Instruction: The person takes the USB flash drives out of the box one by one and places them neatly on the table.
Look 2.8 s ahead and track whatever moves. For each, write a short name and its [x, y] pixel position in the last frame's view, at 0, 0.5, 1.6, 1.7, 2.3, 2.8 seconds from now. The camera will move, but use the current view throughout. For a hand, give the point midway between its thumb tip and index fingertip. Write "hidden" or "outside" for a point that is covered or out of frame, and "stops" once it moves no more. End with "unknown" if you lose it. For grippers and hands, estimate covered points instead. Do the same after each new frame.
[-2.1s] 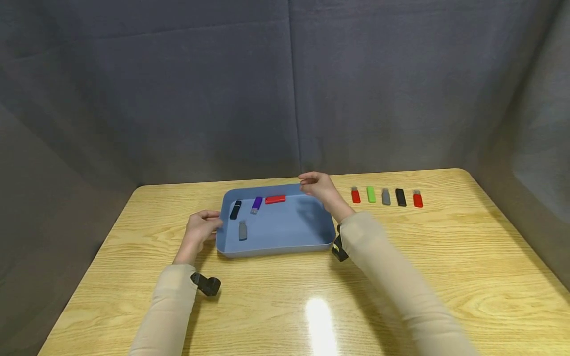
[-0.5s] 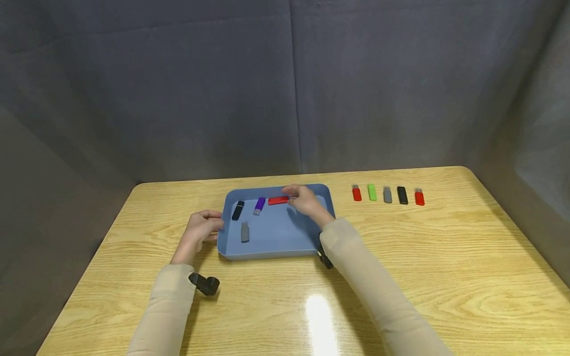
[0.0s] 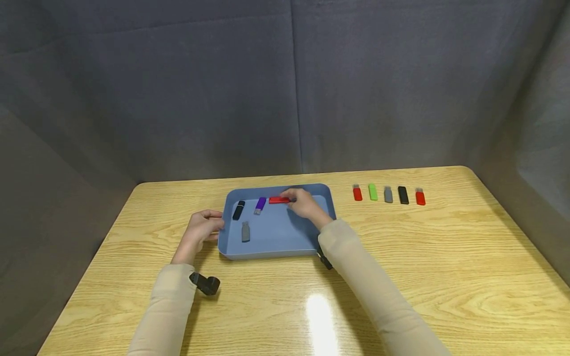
red capped USB flash drive: [280, 200] [279, 202] [285, 203] [286, 204] [289, 201] [295, 197]
right hand: [285, 199] [285, 199] [290, 204] [291, 205] [292, 200] [296, 194]

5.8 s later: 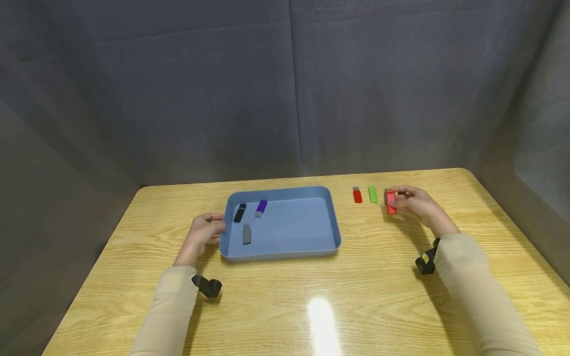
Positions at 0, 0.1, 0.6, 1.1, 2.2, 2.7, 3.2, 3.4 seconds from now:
red capped USB flash drive: [391, 203] [396, 203] [408, 208] [419, 213] [425, 216] stops
right hand: [385, 196] [389, 197] [400, 202] [411, 205] [418, 209] unknown

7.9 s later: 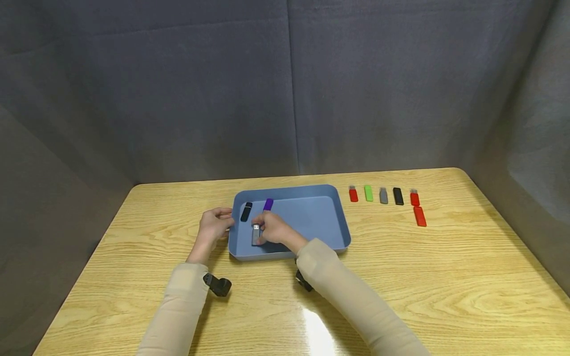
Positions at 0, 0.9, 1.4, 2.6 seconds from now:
gray USB flash drive: [256, 234] [257, 234] [266, 224] [317, 189]
right hand: [257, 230] [257, 226] [265, 213] [313, 181]

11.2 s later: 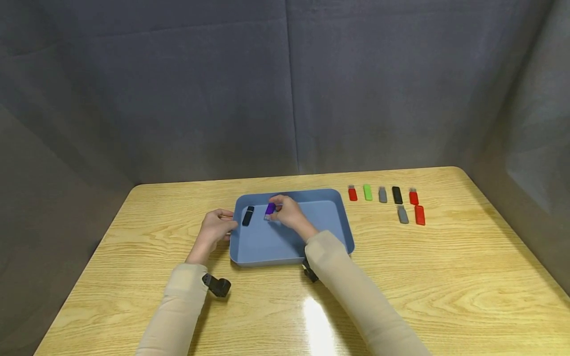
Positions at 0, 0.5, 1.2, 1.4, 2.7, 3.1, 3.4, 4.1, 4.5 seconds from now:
purple USB flash drive: [270, 211] [270, 212] [269, 212] [267, 214] [267, 216] [270, 215] [277, 208] [291, 202] [303, 195]
right hand: [271, 207] [268, 209] [266, 211] [266, 214] [267, 215] [270, 211] [276, 204] [291, 197] [302, 189]

